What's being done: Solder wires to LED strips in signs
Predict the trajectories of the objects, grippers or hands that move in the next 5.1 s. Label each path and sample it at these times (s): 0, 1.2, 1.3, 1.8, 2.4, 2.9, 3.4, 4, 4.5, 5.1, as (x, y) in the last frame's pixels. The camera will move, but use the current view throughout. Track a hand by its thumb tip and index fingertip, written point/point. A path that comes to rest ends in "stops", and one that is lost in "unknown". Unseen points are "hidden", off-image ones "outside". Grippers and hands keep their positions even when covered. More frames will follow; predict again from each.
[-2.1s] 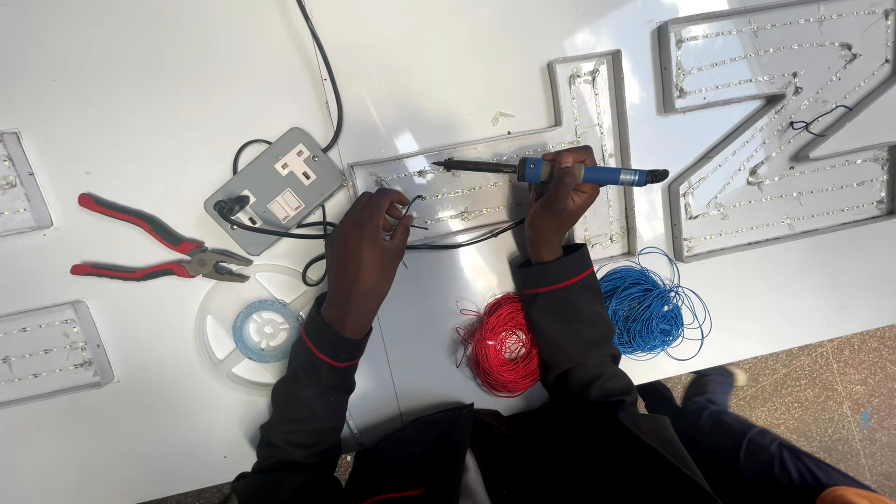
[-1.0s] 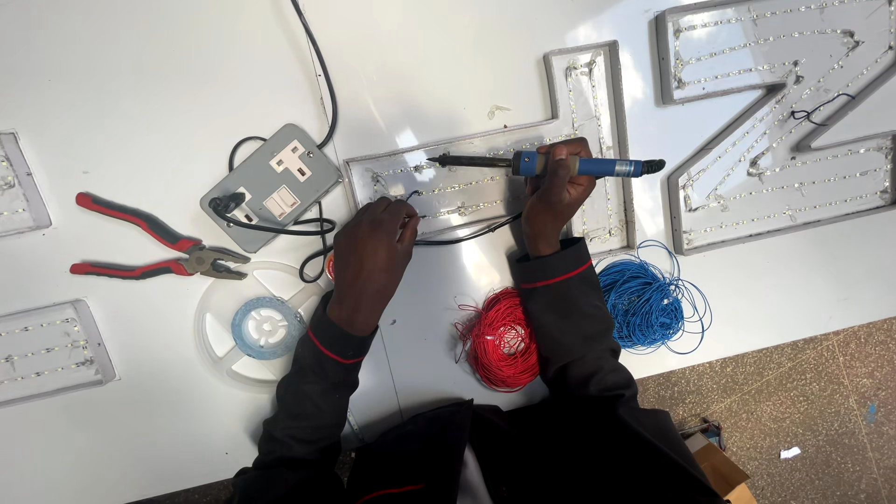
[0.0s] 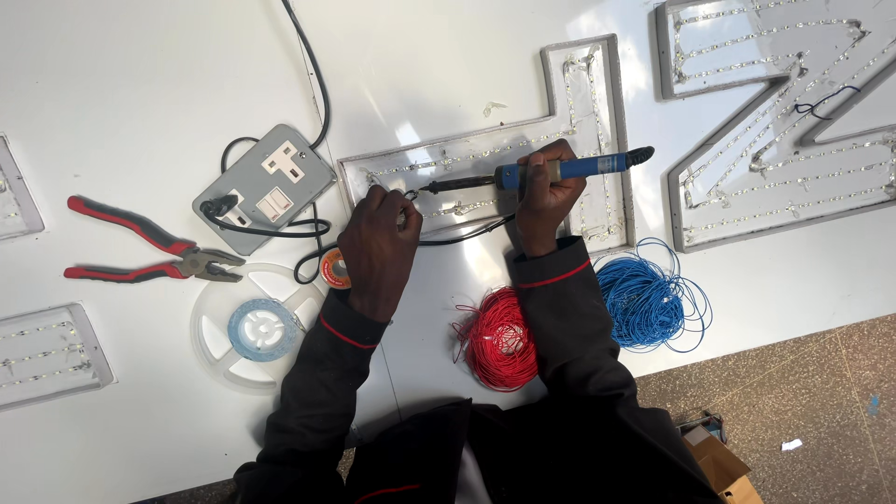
right hand: (539, 150)/(530, 167) (523, 159)/(516, 170) stops

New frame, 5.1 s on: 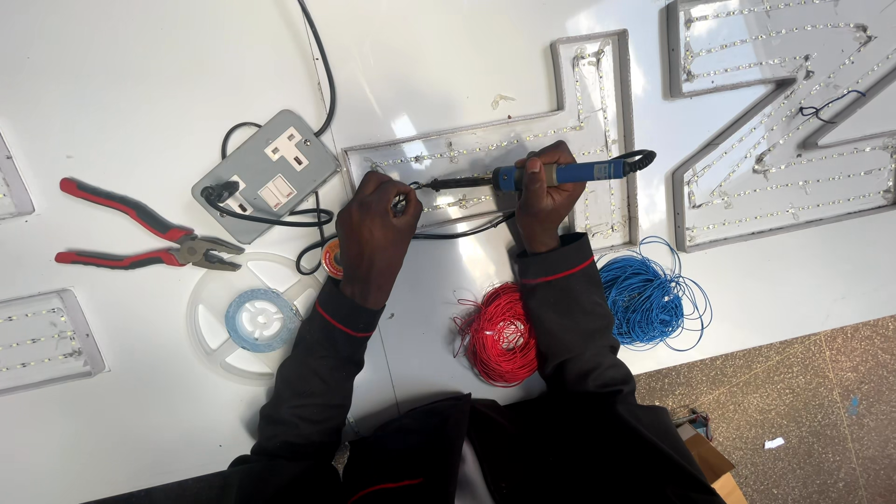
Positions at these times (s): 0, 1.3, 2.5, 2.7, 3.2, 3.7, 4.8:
blue soldering iron: (533, 175) (536, 175) (541, 171) (543, 172) (539, 172) (540, 171) (552, 155)
left hand: (407, 193)/(408, 196) (406, 195)/(407, 194) (405, 193)/(406, 190) (407, 192)/(409, 195) (401, 197)/(408, 195) (399, 195)/(397, 194) (364, 265)/(361, 246)
right hand: (537, 158)/(528, 169) (541, 157)/(531, 168) (550, 150)/(541, 165) (551, 151)/(541, 166) (544, 152)/(535, 164) (548, 150)/(538, 163) (569, 136)/(548, 143)

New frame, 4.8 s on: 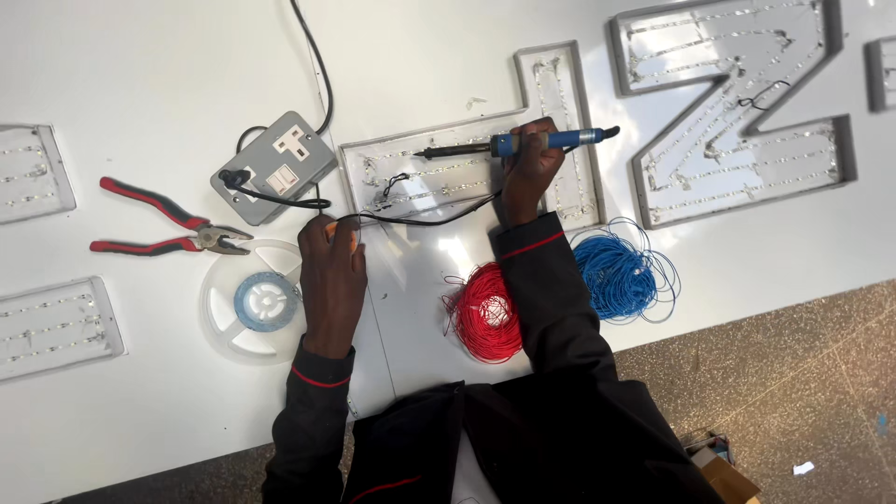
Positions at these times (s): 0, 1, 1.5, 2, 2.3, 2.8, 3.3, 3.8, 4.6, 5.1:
blue soldering iron: (519, 143) (719, 220) (739, 218) outside outside outside (893, 51) (885, 58) (877, 62) (875, 45)
gray power socket box: (273, 168) (273, 168) (241, 128) (560, 150) (622, 147) (596, 169) (665, 154) stops
left hand: (358, 249)/(354, 229) (278, 233)/(191, 210) (262, 163)/(181, 118) (575, 206)/(535, 137) (641, 186)/(594, 142) (633, 213)/(576, 170) (713, 141)/(710, 163) (714, 107)/(706, 130) (722, 77)/(715, 83) (751, 88)/(750, 79)
right hand: (531, 124)/(515, 133) (749, 215)/(736, 246) (765, 205)/(760, 242) outside outside outside outside outside/(889, 49) outside/(879, 53) outside/(877, 36)

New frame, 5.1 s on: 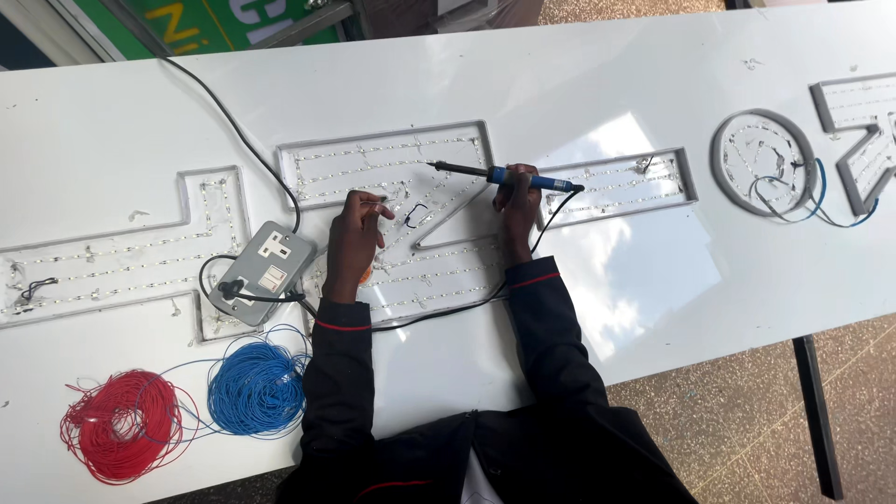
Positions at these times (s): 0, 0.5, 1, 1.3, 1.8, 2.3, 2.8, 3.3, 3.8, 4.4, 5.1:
blue soldering iron: (505, 176) (508, 176) (512, 177) (517, 176) (523, 176) (527, 177) (528, 177) (528, 178) (518, 180) (508, 189) (504, 183)
solder wire spool with orange label: (364, 273) (352, 290) (340, 307) (323, 270) stops
left hand: (373, 210)/(378, 202) (375, 220)/(377, 223) (371, 266)/(376, 267) (326, 224)/(335, 216) (314, 210)/(317, 206) (299, 199)/(302, 196) (256, 203)/(264, 202) (255, 204)/(261, 201) (389, 229)/(389, 231) (407, 236)/(403, 238) (416, 240)/(422, 229)
right hand: (521, 165)/(508, 170) (520, 168)/(513, 171) (526, 169)/(518, 171) (533, 168)/(522, 171) (544, 168)/(528, 171) (551, 169)/(532, 173) (552, 169)/(533, 172) (551, 170)/(532, 172) (536, 171)/(524, 177) (519, 171)/(511, 184) (514, 167)/(507, 176)

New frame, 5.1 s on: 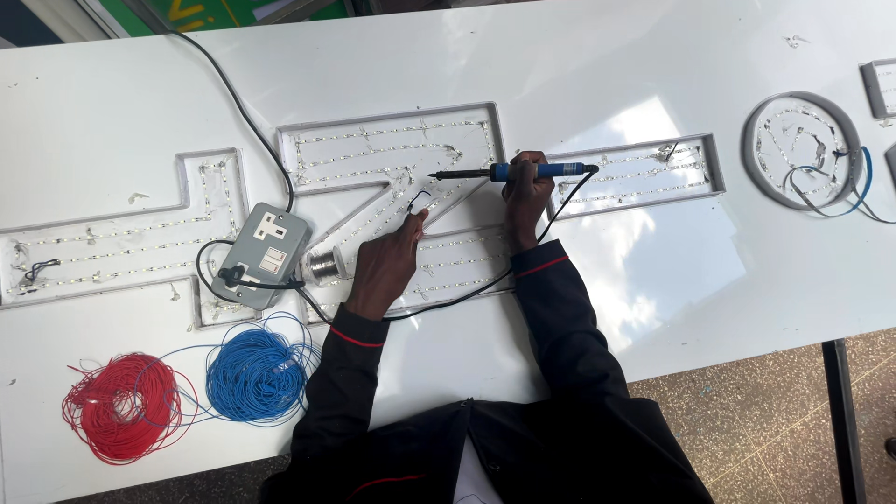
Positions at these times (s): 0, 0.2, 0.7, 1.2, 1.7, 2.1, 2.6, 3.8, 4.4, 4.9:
blue soldering iron: (511, 172) (506, 173) (506, 192) (488, 199) (489, 194) (481, 197) (473, 181) stops
left hand: (416, 231)/(423, 220) (415, 229)/(419, 224) (385, 226)/(384, 229) (386, 230)/(384, 234) (391, 233)/(387, 236) stops
right hand: (523, 156)/(515, 165) (519, 158)/(510, 167) (515, 170)/(507, 184) (491, 176)/(484, 191) (492, 172)/(485, 187) (476, 175)/(474, 190) (473, 157)/(468, 175) (469, 161)/(465, 177) stops

